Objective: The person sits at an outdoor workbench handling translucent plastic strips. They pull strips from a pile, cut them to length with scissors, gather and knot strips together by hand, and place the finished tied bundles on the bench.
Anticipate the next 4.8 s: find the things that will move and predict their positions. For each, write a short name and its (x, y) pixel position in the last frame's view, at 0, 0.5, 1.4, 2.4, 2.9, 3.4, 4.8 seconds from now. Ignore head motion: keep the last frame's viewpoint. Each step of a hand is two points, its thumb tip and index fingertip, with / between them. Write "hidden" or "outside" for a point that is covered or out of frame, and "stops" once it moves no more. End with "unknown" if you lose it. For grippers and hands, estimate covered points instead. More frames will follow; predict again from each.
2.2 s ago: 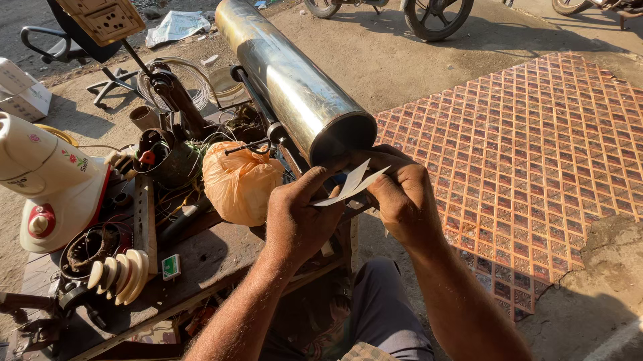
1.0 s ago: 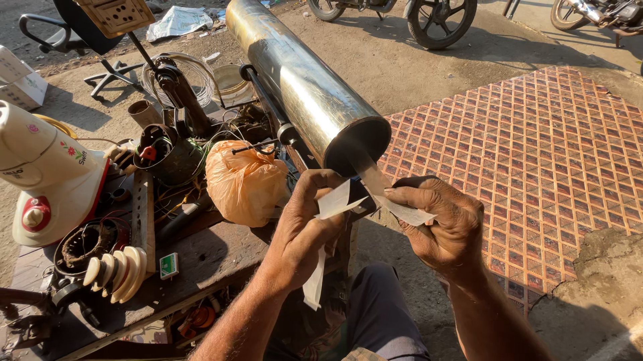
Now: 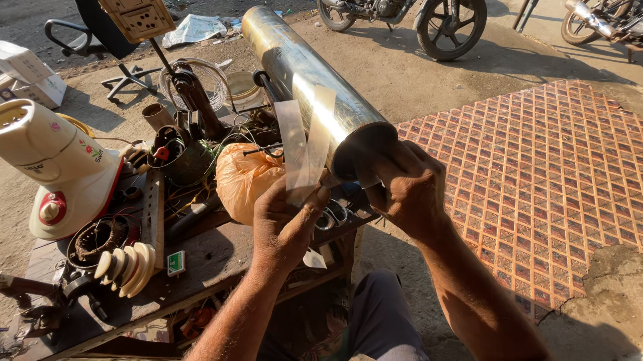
bunch of translucent plastic strips: (303, 175) (342, 183) (312, 149) (245, 177) (251, 177) (249, 179) (173, 268)
translucent plastic strip: (370, 180) (382, 186) hidden hidden hidden hidden (239, 242)
left hand: (323, 194)/(323, 179) (347, 185)/(349, 163) (331, 167)/(313, 118) (250, 189)/(269, 183) (256, 176)/(278, 171) (256, 184)/(273, 178) (163, 250)/(191, 251)
right hand: (365, 171)/(363, 158) (364, 186)/(359, 171) (363, 175)/(361, 163) (341, 168)/(346, 158) (333, 164)/(342, 150) (348, 188)/(349, 168) (279, 211)/(276, 207)

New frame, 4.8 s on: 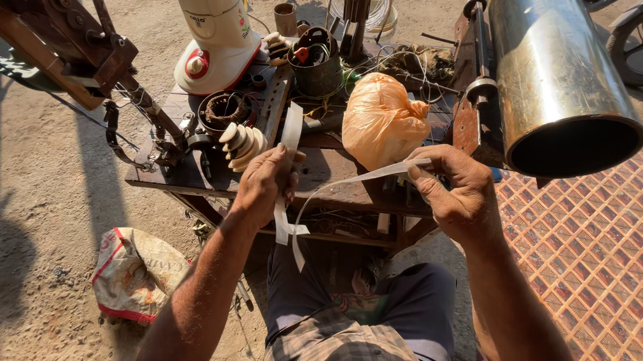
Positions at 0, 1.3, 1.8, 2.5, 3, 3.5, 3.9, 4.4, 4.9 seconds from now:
orange plastic bag: (384, 121) (384, 121) (384, 121) (384, 121) (384, 121) (384, 121) (374, 94) (373, 147) (373, 147)
bunch of translucent plastic strips: (284, 170) (266, 61) (304, 156) stops
translucent plastic strip: (357, 178) (325, 145) (323, 149) (312, 155) (361, 189) (351, 186) (334, 214) (313, 242) (350, 227)
translucent plastic strip: hidden hidden hidden hidden (386, 183) (363, 187) (352, 207) (337, 193) (367, 195)
left hand: (279, 149)/(299, 163) (277, 46)/(277, 43) (290, 153)/(297, 145) (318, 166)/(327, 162) (362, 196)/(375, 201) (353, 199)/(366, 213) (339, 259)/(348, 280) (320, 259)/(341, 263) (357, 226)/(379, 221)
right hand: (413, 170)/(411, 165) (343, 159)/(346, 155) (343, 181)/(344, 174) (350, 214)/(349, 201) (390, 199)/(394, 199) (365, 219)/(360, 207) (343, 138)/(350, 116) (365, 149)/(369, 130) (377, 268)/(366, 286)

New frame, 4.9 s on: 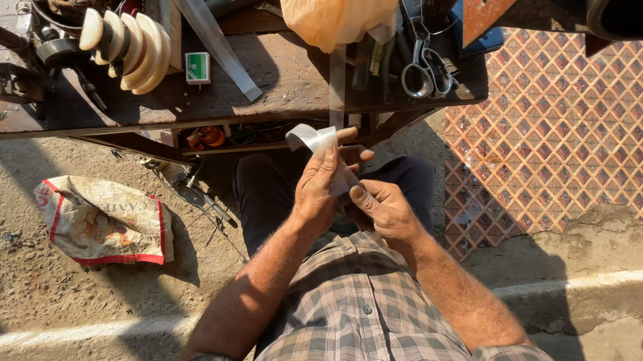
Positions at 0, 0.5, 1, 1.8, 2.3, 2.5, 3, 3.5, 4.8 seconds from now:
translucent plastic strip: (321, 145) (326, 158) (328, 174) (261, 199) (316, 154) (330, 144) (340, 139) (336, 128) (349, 131)
translucent plastic strip: (337, 100) (336, 109) (339, 121) (347, 152) (343, 133) (352, 125) (352, 122) (350, 112) (355, 116)
left hand: (331, 146)/(355, 132) (324, 148)/(350, 153) (337, 179)/(351, 198) (267, 197)/(287, 209) (321, 166)/(338, 148) (335, 157)/(350, 137) (339, 141)/(362, 127) (352, 139)/(365, 122) (366, 156)/(382, 141)
right hand: (360, 188)/(349, 206) (364, 190)/(354, 194) (367, 170)/(353, 188) (332, 172)/(331, 181) (339, 185)/(337, 206) (349, 202)/(353, 219) (365, 212)/(358, 213) (369, 236)/(359, 212) (378, 233)/(369, 207)

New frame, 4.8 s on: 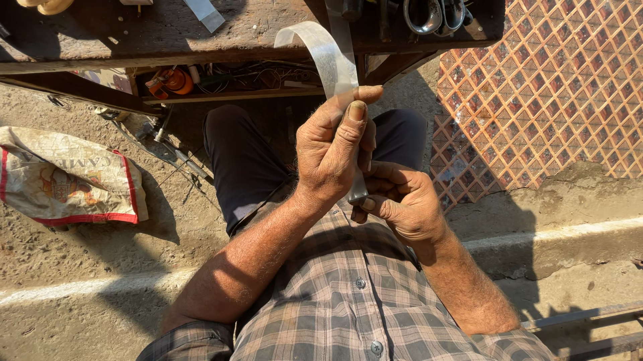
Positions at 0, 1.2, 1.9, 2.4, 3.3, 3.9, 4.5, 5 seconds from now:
large metal scissors: (434, 14) (434, 14) (434, 14) (434, 14) (434, 14) (434, 14) (434, 14) outside
translucent plastic strip: (338, 80) (338, 80) (344, 81) (339, 91) (324, 103) (319, 126) (307, 132) (257, 112)
translucent plastic strip: (346, 60) (346, 60) (354, 91) (344, 91) (324, 103) (319, 126) (307, 132) (273, 47)
left hand: (358, 112)/(378, 93) (354, 112)/(379, 98) (356, 117)/(387, 117) (341, 122)/(316, 88) (311, 73)/(332, 80) (312, 37)/(328, 50) (312, 37)/(324, 58) (285, 20)/(290, 47)
right hand: (368, 200)/(358, 170) (373, 186)/(363, 164) (367, 184)/(367, 161) (362, 182)/(364, 167) (348, 197)/(351, 185) (326, 201)/(325, 187) (315, 200)/(314, 191) (432, 22)/outside

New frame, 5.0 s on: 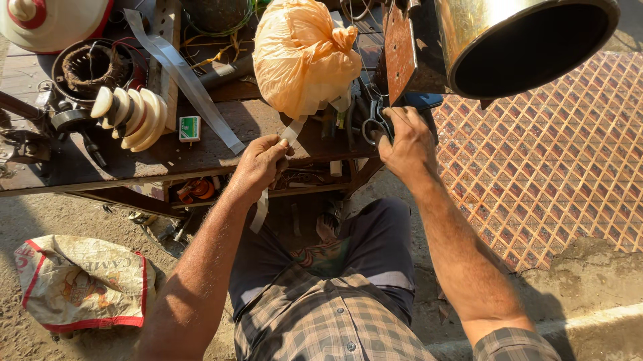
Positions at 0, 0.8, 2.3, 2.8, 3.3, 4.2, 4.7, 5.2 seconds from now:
orange plastic bag: (304, 57) (304, 57) (304, 57) (304, 57) (304, 57) (304, 57) (304, 57) (277, 86)
large metal scissors: (376, 118) (361, 198) (312, 233) (306, 232) (316, 222) (352, 92) (341, 87) (326, 103)
translucent plastic strip: (263, 201) (257, 206) (233, 254) (234, 252) (232, 253) (198, 153) (143, 29) (217, 143)
translucent plastic strip: (276, 155) (272, 160) (243, 213) (245, 212) (235, 224) (178, 138) (152, 73) (169, 90)
left hand: (284, 138)/(289, 155) (280, 144)/(284, 160) (242, 203)/(255, 214) (247, 197)/(258, 210) (239, 193)/(246, 201) (158, 78)/(170, 89) outside unknown
right hand: (386, 133)/(389, 111) (381, 235)/(380, 226) (349, 270)/(345, 262) (339, 266)/(340, 260) (346, 262)/(349, 256) (368, 123)/(371, 107) (354, 140)/(354, 118) (303, 139)/(301, 93)

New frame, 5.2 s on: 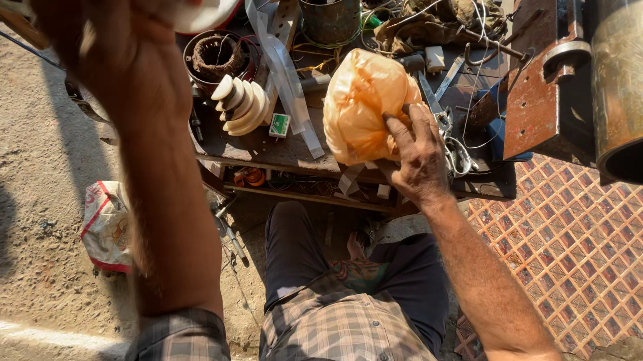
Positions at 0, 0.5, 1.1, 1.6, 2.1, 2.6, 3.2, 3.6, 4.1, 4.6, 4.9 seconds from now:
orange plastic bag: (372, 107) (415, 86) (381, 104) (374, 86) (392, 64) (366, 118) stops
translucent plastic strip: (296, 143) (324, 242) (356, 253) (306, 275) (281, 325) (308, 285) (347, 288) (338, 287) (347, 235) (357, 224) (352, 214)
long translucent plastic strip: (350, 178) (350, 178) (368, 166) (375, 181) (323, 199) (334, 208) (362, 206) (360, 205) (345, 170) (343, 165) (336, 154)
right hand: (377, 161)/(390, 118) (447, 95)/(452, 91) (420, 116)/(437, 98) (375, 100)/(371, 94) (399, 69)/(395, 42) (353, 227)/(357, 213) (366, 261)/(362, 261) (368, 265)/(362, 259) (367, 275)/(354, 273) (357, 245)/(355, 232) (367, 255)/(361, 250)

